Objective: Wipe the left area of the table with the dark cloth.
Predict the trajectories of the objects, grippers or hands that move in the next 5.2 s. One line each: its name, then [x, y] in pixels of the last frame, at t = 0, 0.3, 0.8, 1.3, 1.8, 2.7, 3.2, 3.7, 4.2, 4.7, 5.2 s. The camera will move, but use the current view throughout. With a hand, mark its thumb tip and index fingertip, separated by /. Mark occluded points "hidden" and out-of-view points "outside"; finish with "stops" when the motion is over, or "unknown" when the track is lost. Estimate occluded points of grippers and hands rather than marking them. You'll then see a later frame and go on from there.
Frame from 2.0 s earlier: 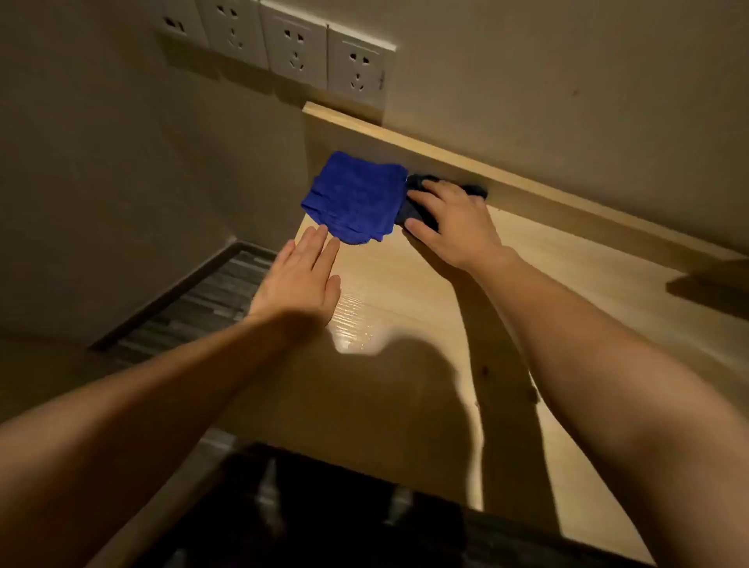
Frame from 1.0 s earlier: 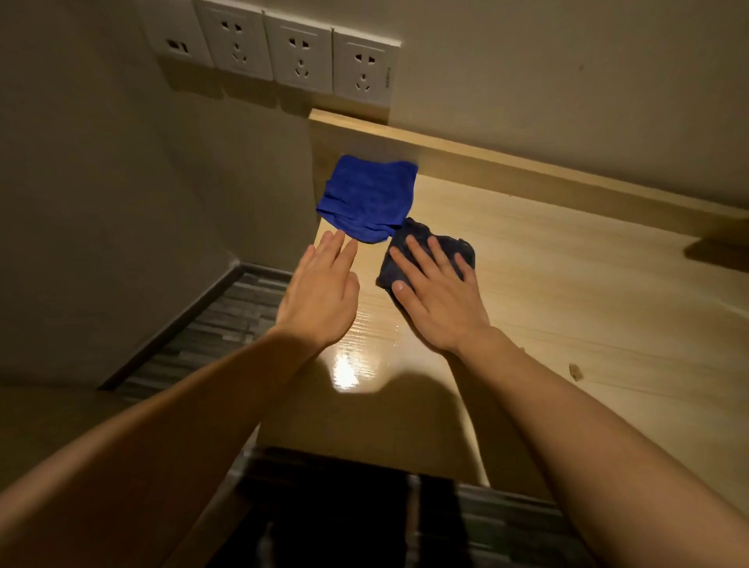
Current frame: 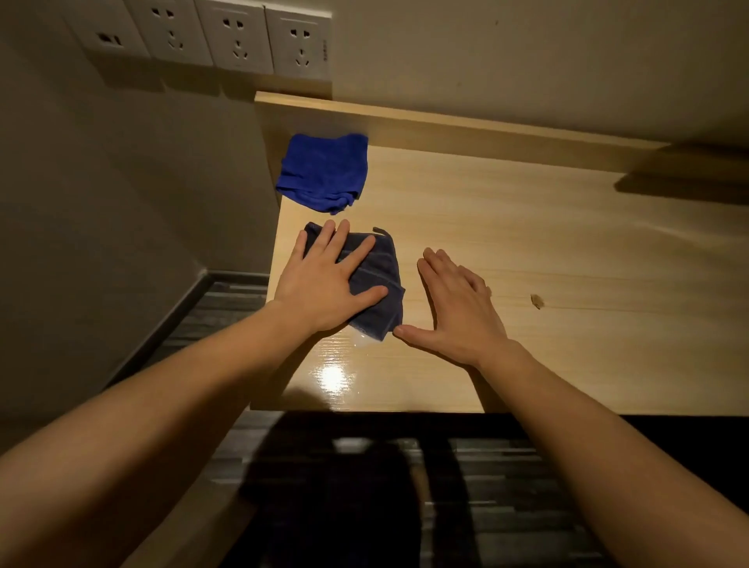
dark navy cloth: [356, 279] [347, 295] [335, 344] [355, 381] [444, 187] [418, 183] [409, 270] [394, 365] [483, 346] [461, 174] [462, 197]
left hand: [386, 284]/[372, 230] [373, 301]/[360, 246] [356, 351]/[345, 295] [351, 393]/[346, 361] [458, 177]/[441, 149] [350, 257]/[331, 224] [350, 258]/[332, 224] [372, 272]/[357, 233] [421, 268]/[394, 231] stops
right hand: [394, 324]/[422, 257] [391, 335]/[422, 258] [392, 337]/[422, 260] [392, 338]/[422, 262] [469, 241]/[481, 196] [393, 211]/[386, 177] [385, 296]/[374, 260] [378, 395]/[365, 353] [479, 323]/[474, 346] [454, 171]/[442, 163] [450, 217]/[429, 197]

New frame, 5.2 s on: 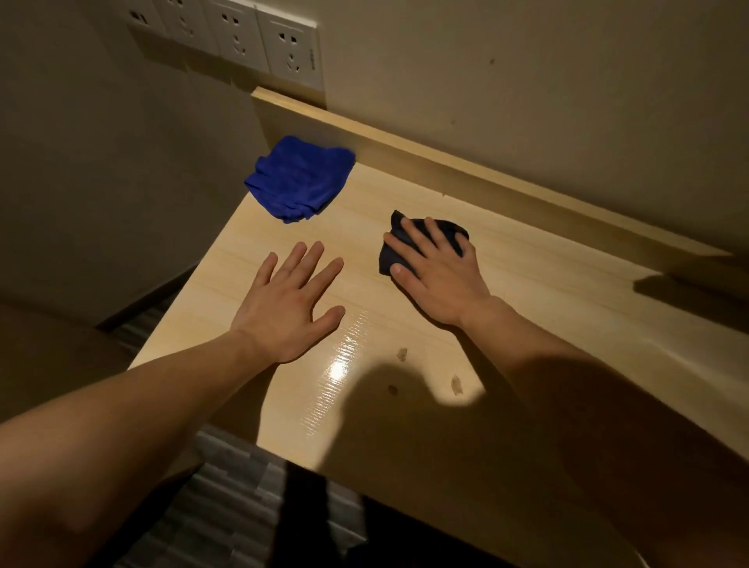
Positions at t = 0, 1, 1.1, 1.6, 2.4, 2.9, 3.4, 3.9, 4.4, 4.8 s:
dark navy cloth: [421, 244] [331, 437] [320, 461] [478, 351] [489, 235] [451, 329] [404, 447] [388, 522] [526, 361] [542, 267]
large tan crumb: [456, 384] [456, 384] [456, 384] [456, 384] [456, 384] [456, 384] [382, 484] hidden hidden hidden
left hand: [342, 301]/[338, 252] [343, 303]/[338, 255] [343, 303]/[339, 256] [385, 330]/[380, 280] [384, 327]/[379, 279] [384, 327]/[379, 277] [383, 332]/[378, 280] [386, 330]/[381, 279] [426, 348]/[418, 296] [423, 345]/[415, 295]
right hand: [396, 262]/[390, 233] [309, 455]/[310, 420] [307, 464]/[305, 438] [487, 309]/[466, 312] [459, 253]/[454, 223] [435, 352]/[425, 315] [384, 471]/[378, 424] [400, 492]/[377, 498] [530, 329]/[513, 329] [533, 255]/[529, 235]

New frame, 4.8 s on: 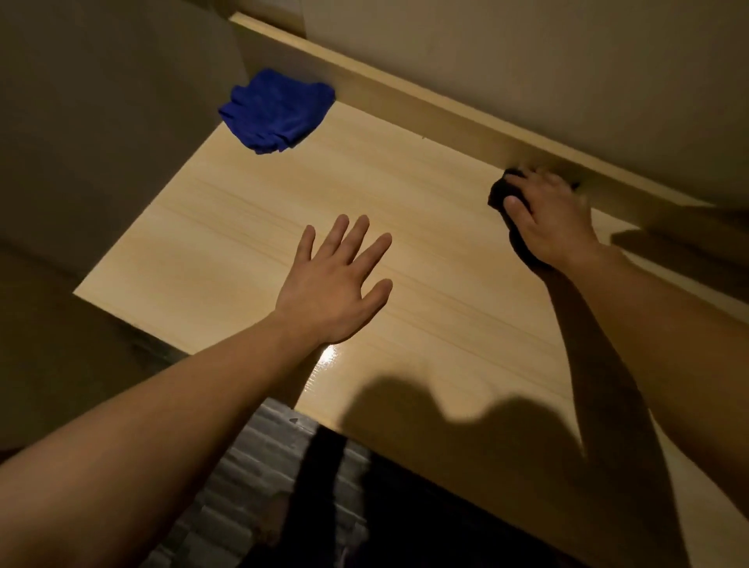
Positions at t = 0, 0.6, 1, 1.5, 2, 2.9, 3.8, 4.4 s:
dark navy cloth: [517, 211] [498, 240] [454, 334] [410, 435] [552, 375] [578, 246] [496, 467] [649, 394]
left hand: [387, 277]/[384, 229] [387, 275]/[384, 228] [391, 276]/[387, 227] [415, 291]/[416, 242] [471, 314]/[465, 260] [466, 313]/[462, 259] [497, 334]/[492, 280] [531, 346]/[518, 287]
right hand: [508, 196]/[506, 179] [472, 262]/[466, 228] [430, 366]/[423, 320] [393, 467]/[381, 428] [573, 338]/[545, 326] [550, 270]/[539, 234] [484, 504]/[462, 453] [666, 364]/[644, 349]

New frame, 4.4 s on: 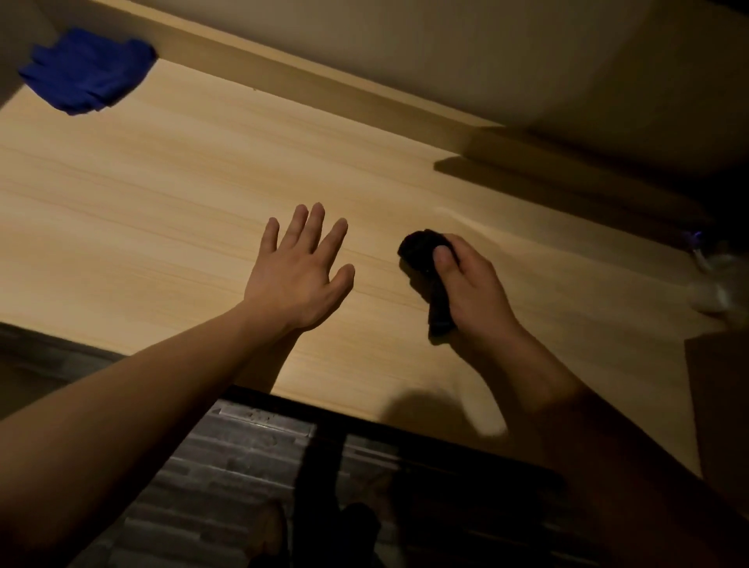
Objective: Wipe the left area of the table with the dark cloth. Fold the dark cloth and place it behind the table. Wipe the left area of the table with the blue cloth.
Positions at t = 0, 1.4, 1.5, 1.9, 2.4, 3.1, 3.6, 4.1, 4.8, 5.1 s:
dark navy cloth: [431, 275] [415, 296] [408, 319] [385, 393] [213, 336] [166, 141] [195, 94] stops
bright blue cloth: [87, 70] [87, 70] [87, 70] [87, 70] [87, 70] [87, 70] [75, 61] [118, 88] [83, 116] [47, 163]
left hand: [351, 260]/[340, 213] [353, 260]/[342, 213] [353, 260]/[342, 213] [332, 286]/[328, 260] [186, 305]/[243, 296] [128, 105]/[142, 94] [100, 32]/[89, 13] [106, 70]/[116, 41] [77, 122]/[101, 79] [39, 178]/[63, 124]
right hand: [440, 247]/[420, 237] [405, 324]/[391, 285] [398, 350]/[385, 309] [372, 428]/[356, 390] [168, 390]/[171, 307] [161, 134]/[172, 130] [220, 102]/[254, 99] [191, 149]/[235, 125] [188, 148]/[233, 127] [177, 161]/[218, 141]

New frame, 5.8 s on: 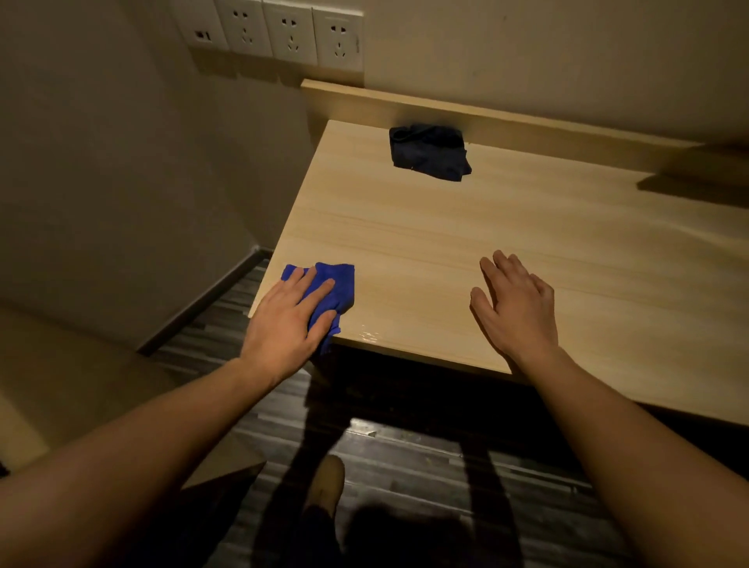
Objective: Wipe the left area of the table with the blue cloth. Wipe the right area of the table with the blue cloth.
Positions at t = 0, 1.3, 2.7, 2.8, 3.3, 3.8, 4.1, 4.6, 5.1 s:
bright blue cloth: [321, 300] [419, 201] [450, 244] [457, 208] [465, 203] [469, 245] [472, 283] [492, 336] [516, 164]
left hand: [332, 309]/[326, 281] [431, 211]/[425, 184] [465, 229]/[457, 244] [466, 194]/[456, 210] [493, 209]/[482, 178] [498, 257]/[490, 223] [499, 301]/[491, 262] [514, 326]/[504, 317] [519, 181]/[497, 142]
right hand: [479, 289]/[487, 261] [483, 293]/[487, 262] [527, 298]/[540, 261] [527, 299]/[540, 261] [527, 299]/[539, 260] [529, 297]/[541, 260] [530, 298]/[541, 261] [532, 298]/[542, 261] [531, 292]/[536, 261]

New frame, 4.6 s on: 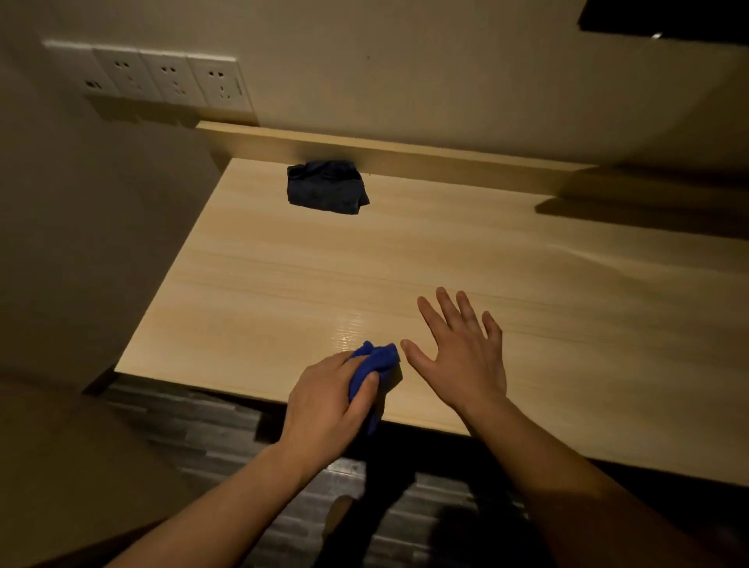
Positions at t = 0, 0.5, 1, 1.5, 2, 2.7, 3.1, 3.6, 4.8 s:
bright blue cloth: [372, 377] [406, 193] [404, 200] [395, 195] [400, 207] [396, 329] [387, 393] [450, 249] [457, 282]
left hand: [372, 371]/[377, 358] [402, 214]/[385, 175] [327, 249]/[317, 219] [326, 247]/[317, 218] [326, 248]/[316, 219] [330, 249]/[317, 220] [368, 256]/[360, 224] [381, 267]/[368, 236] [384, 266]/[370, 234]
right hand: [407, 336]/[426, 295] [407, 330]/[423, 295] [376, 197]/[384, 180] [371, 196]/[368, 173] [374, 210]/[368, 190] [358, 342]/[359, 303] [359, 405]/[357, 374] [439, 232]/[438, 229] [423, 299]/[426, 262]

